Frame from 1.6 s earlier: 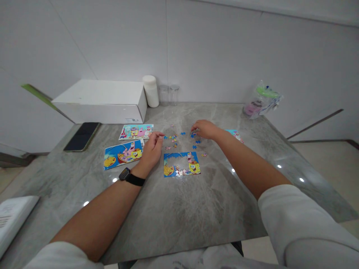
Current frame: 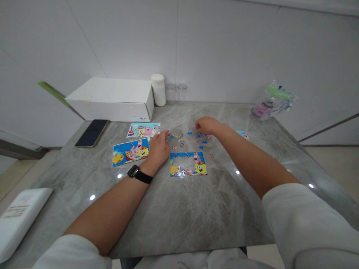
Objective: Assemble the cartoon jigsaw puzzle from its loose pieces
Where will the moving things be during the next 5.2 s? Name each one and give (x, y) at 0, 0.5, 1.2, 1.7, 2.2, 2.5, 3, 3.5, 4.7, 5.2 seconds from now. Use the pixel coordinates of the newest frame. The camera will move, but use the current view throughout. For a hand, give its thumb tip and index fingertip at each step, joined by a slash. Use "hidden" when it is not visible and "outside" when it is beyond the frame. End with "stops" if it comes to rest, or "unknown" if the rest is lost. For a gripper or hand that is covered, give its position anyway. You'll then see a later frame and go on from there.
blue jigsaw piece: (172, 137) (170, 138) (188, 139) (206, 147) (202, 148) (200, 156) (200, 156) (203, 148) (198, 155) (197, 156)
left hand: (165, 142)/(170, 132) (163, 139)/(163, 129) (172, 139)/(174, 137) (180, 148)/(184, 147) (195, 168)/(198, 164) (197, 175)/(201, 170) (196, 175)/(201, 171) (197, 176)/(201, 171) (192, 156)/(189, 162) (194, 157)/(189, 164)
right hand: (198, 132)/(196, 131) (173, 138)/(170, 137) (189, 140)/(189, 139) (206, 148)/(204, 146) (203, 151)/(202, 150) (201, 156)/(199, 157) (201, 157)/(198, 158) (203, 152)/(202, 151) (199, 156)/(198, 155) (199, 153)/(197, 154)

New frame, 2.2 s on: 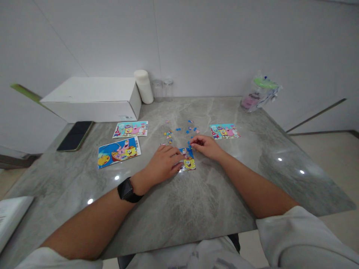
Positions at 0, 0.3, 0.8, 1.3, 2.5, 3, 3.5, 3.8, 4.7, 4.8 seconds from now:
blue jigsaw piece: (189, 143) (187, 152) (187, 152) (189, 143) (182, 151) (182, 151) (181, 152) (182, 155) (187, 146) (189, 146)
left hand: (182, 164)/(186, 159) (185, 171)/(189, 165) (184, 171)/(189, 166) (185, 171)/(189, 167) (179, 152)/(176, 158) (180, 153)/(176, 160) (181, 154)/(178, 161) (181, 155)/(179, 160) (181, 157)/(183, 157) (183, 162)/(185, 161)
right hand: (191, 146)/(190, 146) (190, 152)/(188, 152) (190, 153)/(187, 154) (190, 147)/(190, 147) (185, 151)/(185, 150) (186, 149)/(184, 149) (185, 151)/(182, 153) (183, 156)/(182, 155) (190, 150)/(189, 148) (191, 149)/(190, 149)

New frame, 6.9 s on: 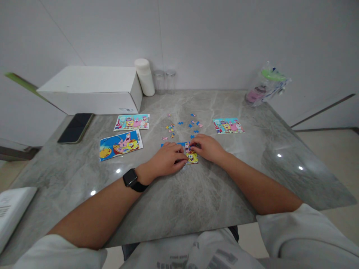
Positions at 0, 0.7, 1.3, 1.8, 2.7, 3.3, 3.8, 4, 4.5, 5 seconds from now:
blue jigsaw piece: (189, 147) (189, 147) (204, 135) (204, 137) hidden hidden hidden hidden hidden hidden
multicolored jigsaw piece: hidden hidden hidden hidden hidden (174, 127) (174, 132) (176, 137) stops
left hand: (187, 162)/(188, 162) (186, 162)/(188, 162) (187, 162)/(189, 161) (182, 150)/(178, 153) (155, 125)/(151, 137) (157, 126)/(152, 137) (171, 134)/(171, 137) (176, 138)/(173, 142) stops
right hand: (192, 148)/(190, 147) (191, 149)/(189, 147) (206, 134)/(204, 135) (206, 135)/(205, 136) (178, 124)/(172, 123) (177, 127)/(175, 126) (176, 135)/(176, 132) (177, 139)/(177, 137) stops

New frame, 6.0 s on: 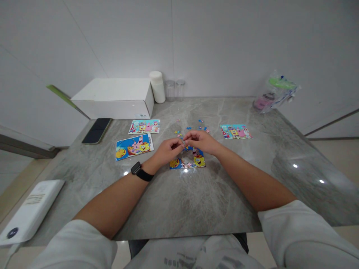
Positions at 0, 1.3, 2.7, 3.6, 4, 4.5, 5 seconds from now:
multicolored jigsaw piece: (184, 144) (182, 146) (181, 155) (180, 156) (181, 157) (183, 154) (184, 155)
left hand: (186, 146)/(182, 150) (181, 143)/(174, 151) (182, 163)/(174, 161) stops
right hand: (184, 144)/(184, 141) (185, 150)/(183, 148) (185, 156)/(183, 158) (184, 157)/(183, 156) (185, 157)/(182, 156) (186, 153)/(183, 155) (188, 155)/(183, 156)

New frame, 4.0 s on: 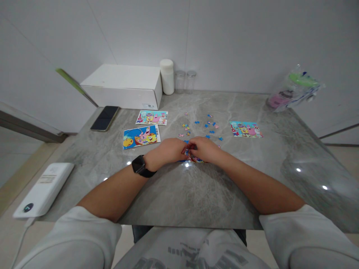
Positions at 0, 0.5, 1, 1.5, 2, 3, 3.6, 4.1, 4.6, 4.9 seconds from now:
multicolored jigsaw piece: (187, 151) (190, 148) (191, 149) (190, 150) (190, 150) (191, 142) (191, 143) (190, 151) stops
left hand: (188, 158)/(182, 155) (189, 158)/(181, 155) (188, 157)/(181, 156) (188, 157)/(181, 156) (188, 158)/(180, 156) (189, 144)/(188, 147) (191, 148)/(188, 150) (191, 160)/(185, 157) stops
right hand: (192, 151)/(188, 150) (193, 148)/(190, 148) (195, 149)/(190, 150) (195, 148)/(190, 152) (196, 150)/(191, 152) (194, 144)/(193, 143) (195, 146)/(193, 145) (195, 153)/(192, 154) stops

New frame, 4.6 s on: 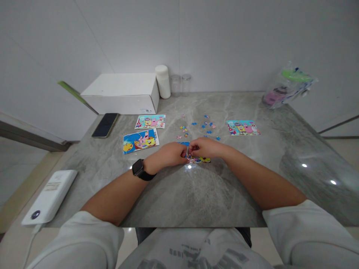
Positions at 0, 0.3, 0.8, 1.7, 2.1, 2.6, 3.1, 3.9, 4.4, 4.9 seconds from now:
multicolored jigsaw piece: (188, 152) (188, 152) (187, 155) (189, 155) (193, 143) (190, 141) (189, 141) (189, 141) (188, 140) hidden
left hand: (190, 161)/(183, 158) (189, 161)/(183, 159) (188, 161)/(183, 160) (189, 161)/(184, 159) (189, 161)/(182, 160) (189, 142)/(186, 144) (188, 142)/(186, 145) (189, 142)/(186, 147) (190, 141)/(185, 145) (172, 133)/(170, 136)
right hand: (193, 155)/(190, 156) (193, 155)/(190, 156) (193, 155)/(189, 156) (193, 155)/(189, 156) (193, 145)/(191, 145) (191, 141)/(190, 141) (189, 141)/(188, 139) (189, 142)/(188, 140) (189, 141)/(188, 139) (203, 123)/(201, 121)

